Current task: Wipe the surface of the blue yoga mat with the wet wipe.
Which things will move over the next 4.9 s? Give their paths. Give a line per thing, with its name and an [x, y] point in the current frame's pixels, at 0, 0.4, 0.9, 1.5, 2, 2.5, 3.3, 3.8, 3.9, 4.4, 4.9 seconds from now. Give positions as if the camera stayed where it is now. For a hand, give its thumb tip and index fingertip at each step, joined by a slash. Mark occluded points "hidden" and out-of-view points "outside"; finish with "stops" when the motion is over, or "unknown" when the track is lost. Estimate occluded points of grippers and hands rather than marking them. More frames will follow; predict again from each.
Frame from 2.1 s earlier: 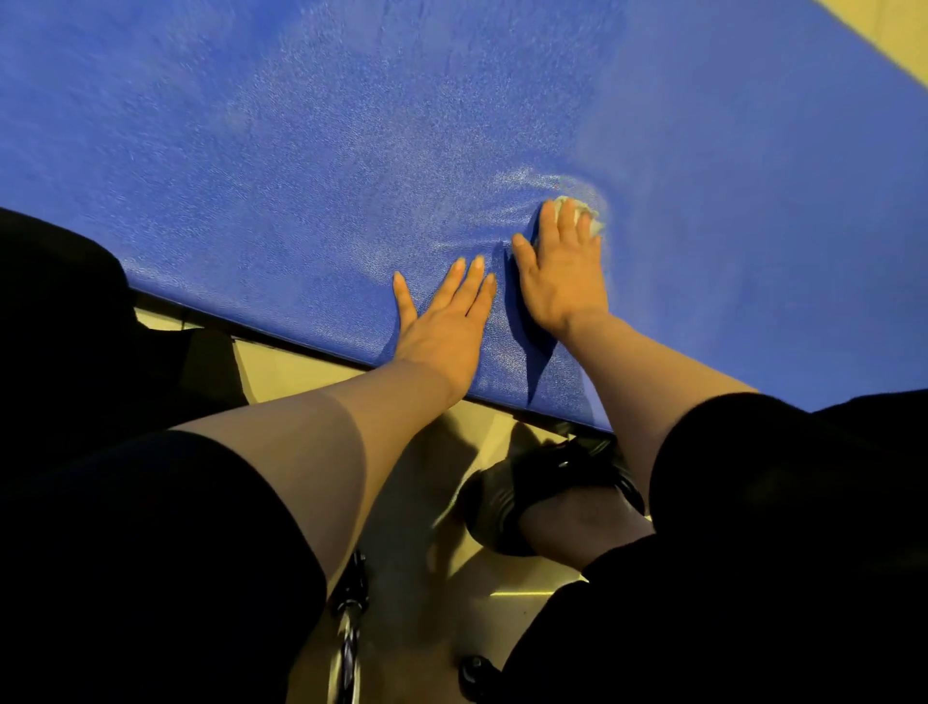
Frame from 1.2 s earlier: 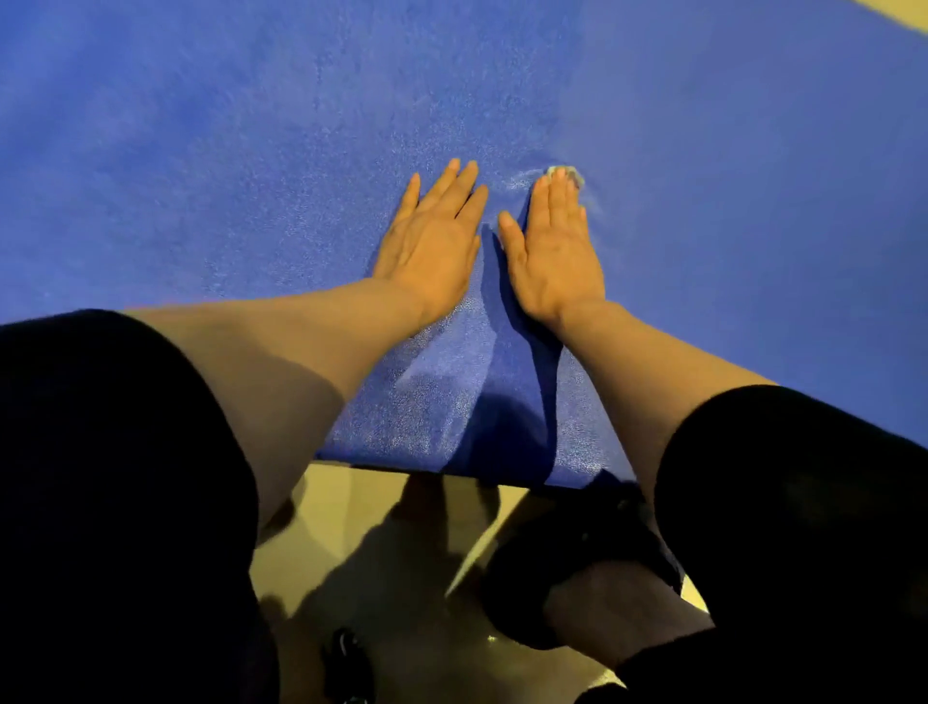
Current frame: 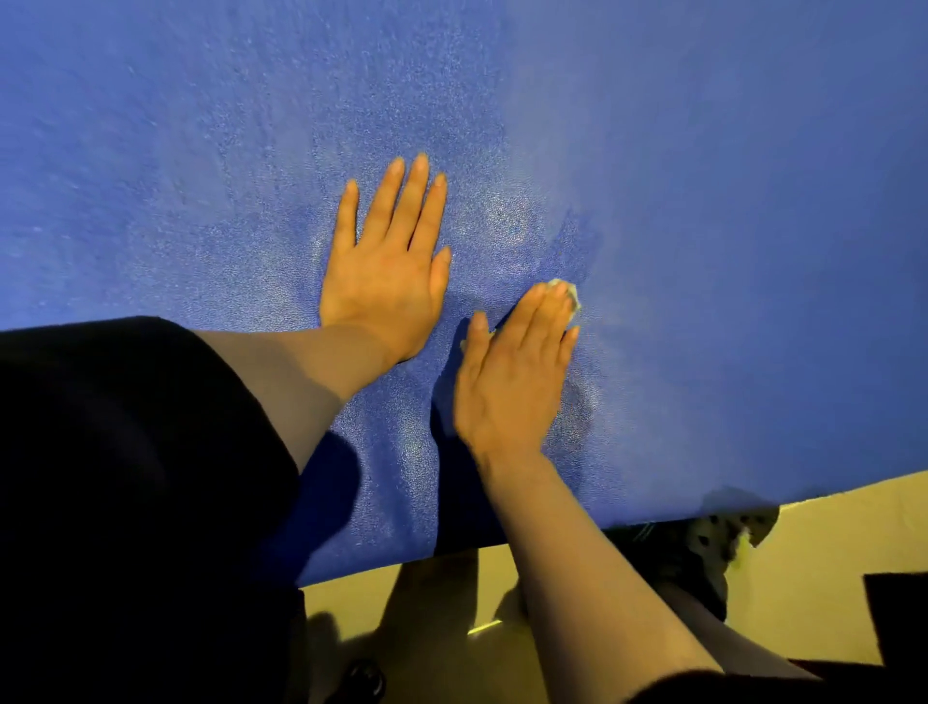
crumpled white wet wipe: [558, 303] [548, 157] [520, 170] [524, 85] [512, 69] outside outside outside outside outside outside
left hand: [441, 243]/[429, 168] [442, 245]/[431, 169] [441, 239]/[431, 170] [433, 244]/[423, 178] [437, 242]/[425, 175] [420, 45]/outside outside outside stops
right hand: [483, 320]/[544, 292] [488, 198]/[538, 145] [467, 228]/[500, 170] [484, 139]/[506, 77] [466, 124]/[491, 64] [470, 22]/outside outside outside outside outside outside

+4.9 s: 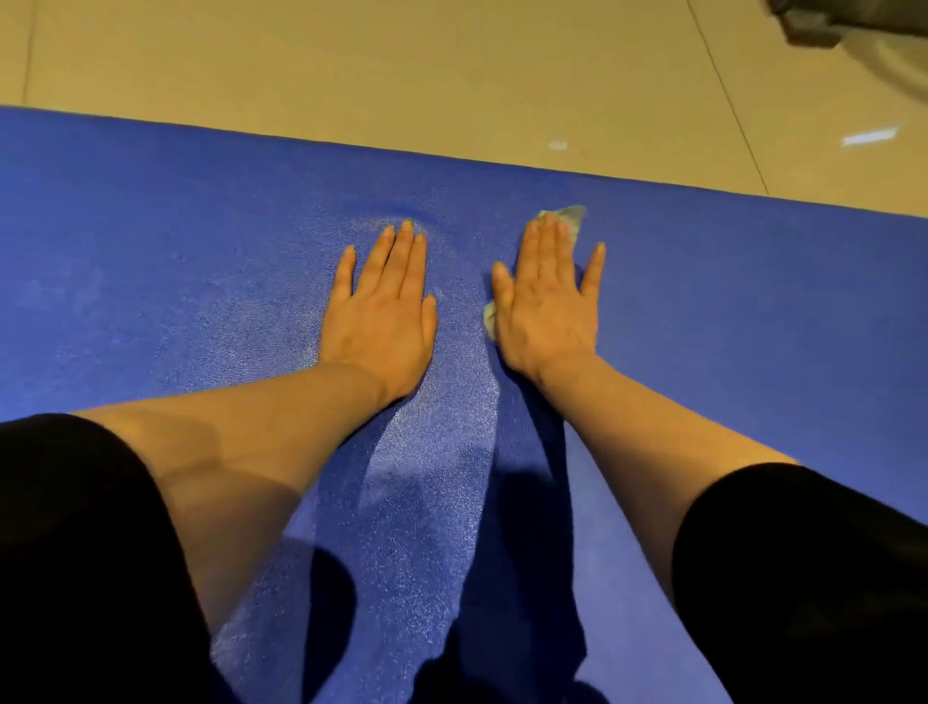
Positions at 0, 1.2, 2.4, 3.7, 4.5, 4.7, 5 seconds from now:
crumpled white wet wipe: [557, 232] [576, 402] [532, 598] outside outside outside outside
left hand: [427, 287]/[410, 223] [462, 505]/[459, 429] [455, 684]/[453, 588] outside outside outside outside
right hand: [499, 274]/[536, 223] [540, 465]/[557, 393] [482, 698]/[508, 566] outside outside outside outside

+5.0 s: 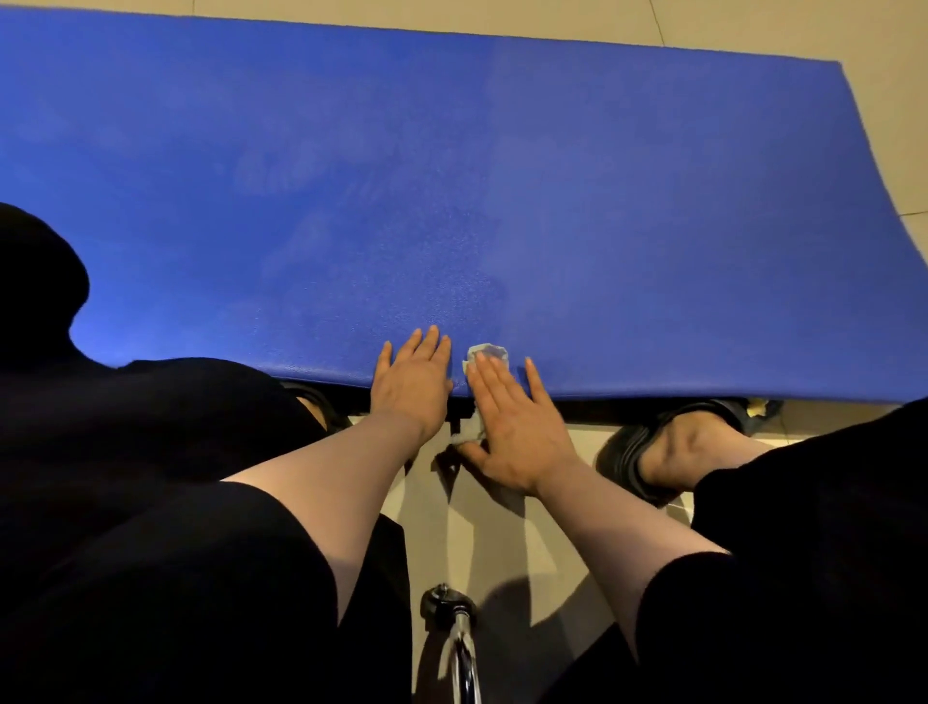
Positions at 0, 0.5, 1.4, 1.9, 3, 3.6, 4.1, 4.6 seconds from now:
crumpled white wet wipe: [486, 364] [514, 341] [494, 334] [496, 334] [491, 252] [492, 220] [495, 208] [492, 191]
left hand: [446, 370]/[442, 324] [449, 368]/[446, 322] [446, 371]/[449, 323] [460, 343]/[454, 287] [461, 358]/[460, 271] [469, 349]/[462, 276] [453, 266]/[445, 200] [453, 271]/[449, 195]
right hand: [456, 429]/[471, 354] [493, 365]/[504, 325] [469, 357]/[485, 319] [470, 360]/[489, 326] [470, 280]/[483, 245] [470, 242]/[483, 212] [474, 232]/[487, 201] [468, 213]/[484, 185]

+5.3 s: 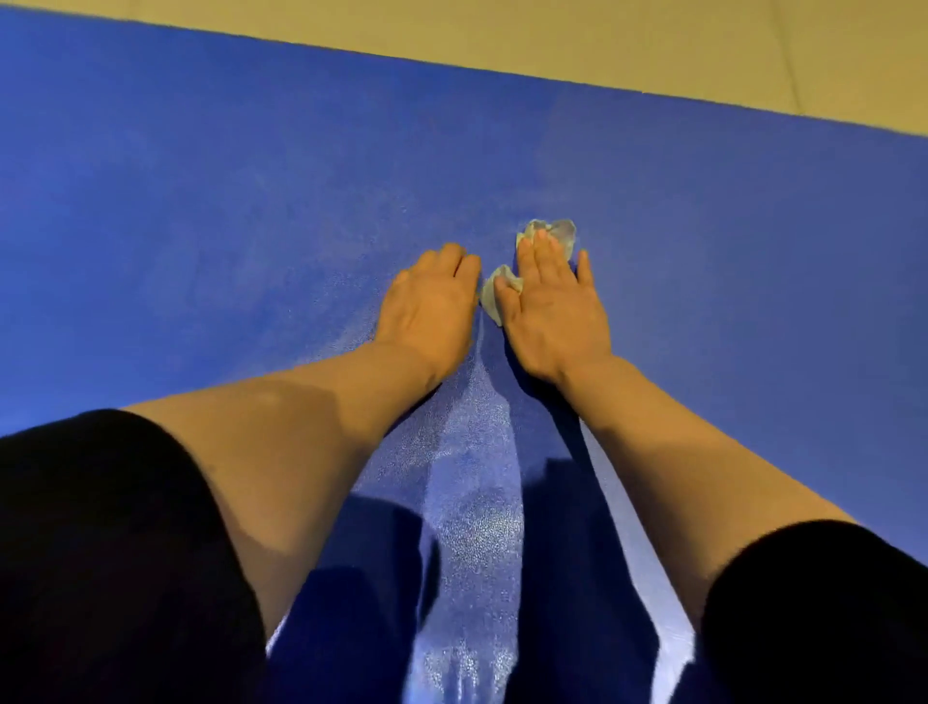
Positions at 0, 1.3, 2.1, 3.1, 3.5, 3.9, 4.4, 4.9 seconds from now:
crumpled white wet wipe: [541, 248] [595, 99] [544, 90] [604, 160] [578, 176] [576, 194] [539, 253] [537, 342]
left hand: [464, 293]/[466, 266] [490, 181]/[486, 140] [493, 186]/[484, 146] [487, 216]/[490, 158] [480, 242]/[483, 181] [474, 263]/[475, 198] [467, 302]/[463, 236] [471, 441]/[466, 373]
right hand: [504, 275]/[527, 229] [582, 104]/[609, 72] [519, 112]/[535, 81] [562, 185]/[597, 141] [547, 206]/[574, 154] [541, 222]/[568, 171] [498, 283]/[525, 236] [520, 380]/[529, 322]

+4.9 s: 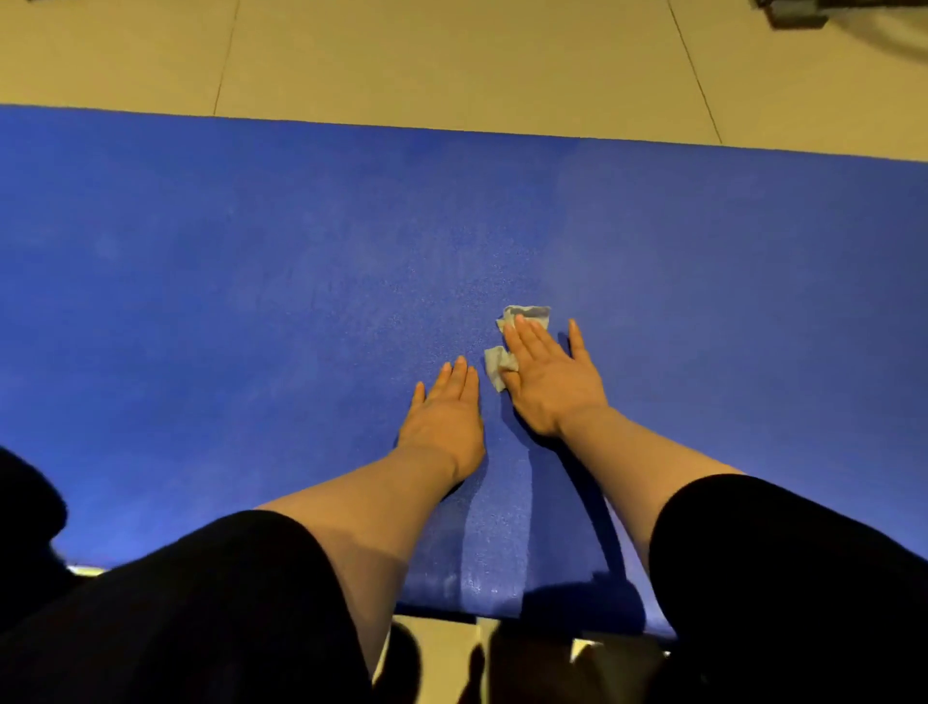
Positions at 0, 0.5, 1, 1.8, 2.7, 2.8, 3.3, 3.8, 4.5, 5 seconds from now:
crumpled white wet wipe: [519, 331] [537, 426] [501, 487] [548, 552] [535, 531] [529, 547] [535, 569] [581, 566] [545, 462] [534, 432]
left hand: [471, 411]/[464, 358] [468, 542]/[457, 477] [462, 625]/[456, 531] [464, 611]/[461, 532] [484, 551]/[469, 487] [488, 551]/[468, 487] [491, 552]/[472, 487] [485, 560]/[476, 487] [477, 552]/[476, 478] [476, 548]/[476, 477]
right hand: [508, 361]/[512, 317] [512, 461]/[527, 414] [478, 536]/[481, 477] [567, 571]/[556, 543] [542, 592]/[521, 542] [517, 643]/[512, 578] [504, 631]/[509, 557] [552, 642]/[568, 569] [518, 520]/[533, 458] [515, 492]/[520, 434]

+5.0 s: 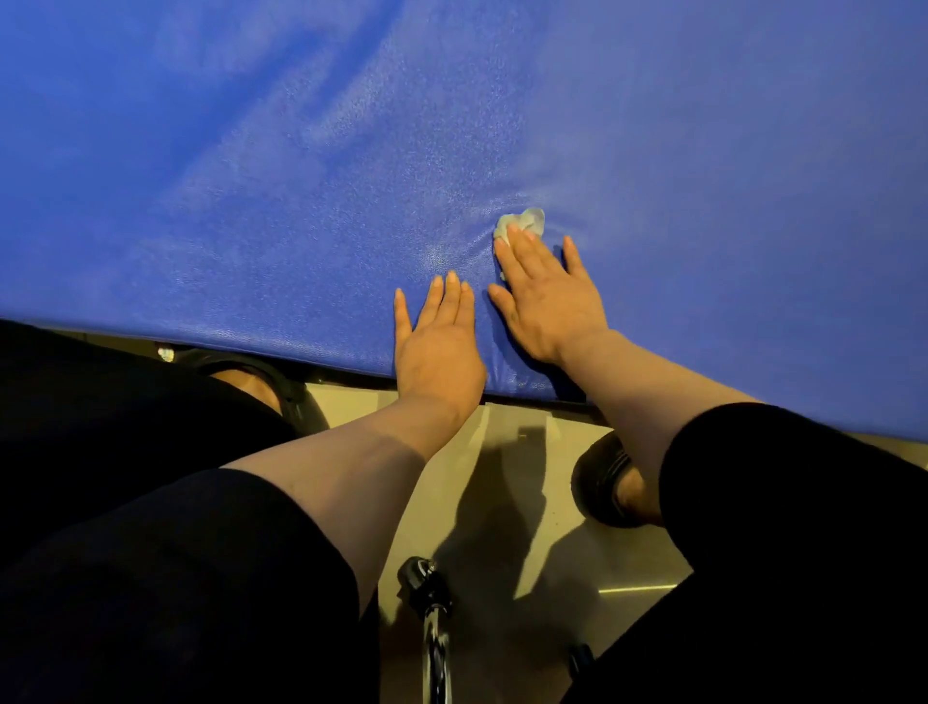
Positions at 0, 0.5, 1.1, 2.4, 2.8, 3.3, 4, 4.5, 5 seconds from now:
crumpled white wet wipe: [519, 229] [522, 198] [542, 103] [560, 90] [541, 129] outside outside outside outside
left hand: [455, 330]/[459, 266] [457, 244]/[455, 190] [466, 208]/[460, 158] [471, 208]/[465, 157] [473, 199]/[467, 181] [502, 21]/[502, 15] outside outside outside
right hand: [495, 286]/[505, 234] [500, 253]/[508, 204] [503, 152]/[527, 111] [510, 133]/[543, 93] [491, 179]/[519, 136] [521, 7]/outside outside outside outside

